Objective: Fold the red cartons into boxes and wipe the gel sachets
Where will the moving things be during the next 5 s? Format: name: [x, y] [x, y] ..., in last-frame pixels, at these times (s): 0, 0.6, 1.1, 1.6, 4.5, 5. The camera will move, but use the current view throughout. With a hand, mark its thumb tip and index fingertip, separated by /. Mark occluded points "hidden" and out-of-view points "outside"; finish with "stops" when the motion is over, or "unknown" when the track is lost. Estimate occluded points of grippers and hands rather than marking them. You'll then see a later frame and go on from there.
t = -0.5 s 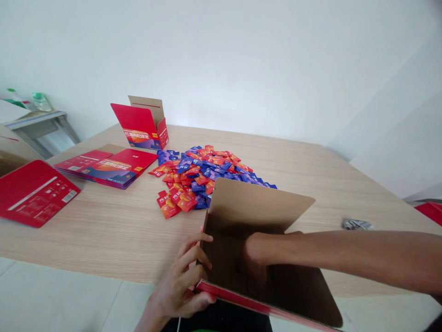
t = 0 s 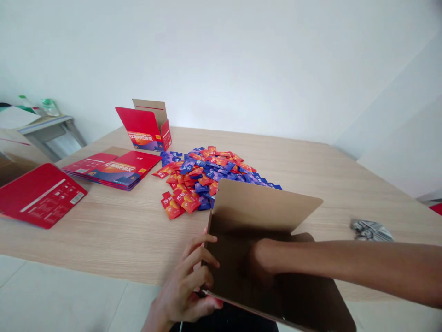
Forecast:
red printed carton: [266, 260] [259, 259] [205, 264] [90, 239] [73, 197] [73, 197]
red printed carton: [114, 166] [114, 166] [114, 166] [114, 166] [192, 132] [238, 184]
left hand: [219, 314]/[209, 291] [215, 295]/[208, 289] [138, 289]/[139, 295] [44, 274]/outside [144, 249]/[114, 241] [189, 208]/[181, 197]
right hand: [226, 251]/[232, 252] [287, 255]/[278, 262] [263, 331]/[264, 267] [146, 284]/[156, 229] [223, 156]/[229, 161] [293, 214]/[282, 209]

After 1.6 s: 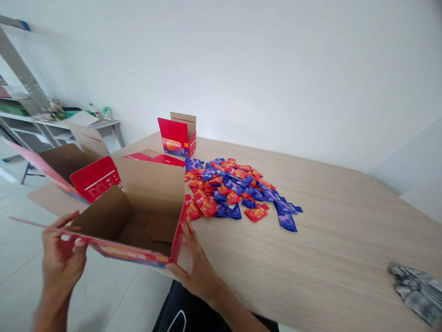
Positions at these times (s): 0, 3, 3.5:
red printed carton: [131, 219] [119, 184] [119, 184]
red printed carton: [153, 159] [221, 143] [262, 195]
left hand: [103, 237]/[72, 233] [167, 240]/[146, 226] [212, 209]/[204, 199]
right hand: [166, 270]/[181, 223] [247, 168]/[251, 173] [315, 235]/[303, 230]

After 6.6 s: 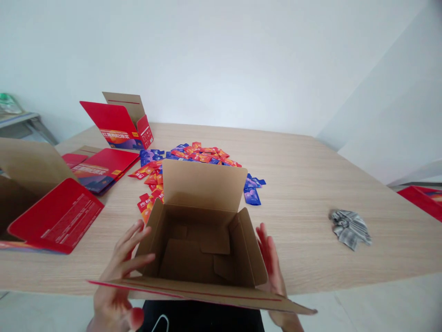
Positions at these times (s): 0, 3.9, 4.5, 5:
red printed carton: [204, 242] [207, 260] [187, 252] [206, 237]
left hand: [139, 315]/[149, 259] outside/[154, 322] [134, 321]/[126, 296] [127, 168]/[126, 168]
right hand: [263, 287]/[261, 235] [226, 263]/[225, 269] [236, 306]/[228, 294] [250, 283]/[243, 266]

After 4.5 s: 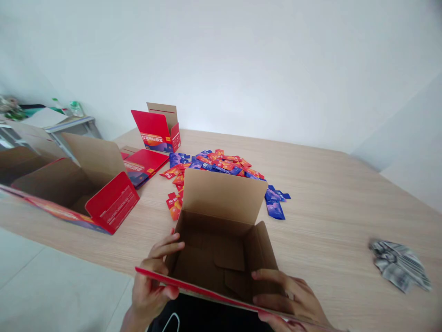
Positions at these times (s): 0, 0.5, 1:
red printed carton: [218, 249] [231, 239] [237, 241]
left hand: [177, 297]/[169, 275] [162, 167]/[160, 166] [144, 168]/[146, 170]
right hand: [266, 310]/[255, 298] [278, 293]/[270, 275] [290, 295]/[278, 286]

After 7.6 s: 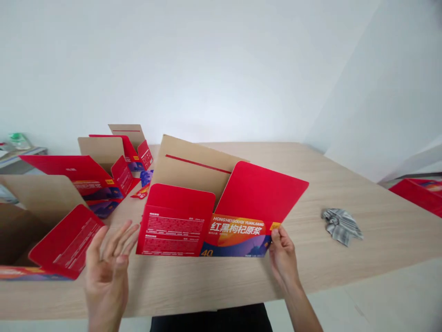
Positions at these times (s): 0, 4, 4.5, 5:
red printed carton: [215, 207] [216, 261] [216, 262] [220, 261]
left hand: [127, 250]/[113, 228] [174, 319]/[169, 315] stops

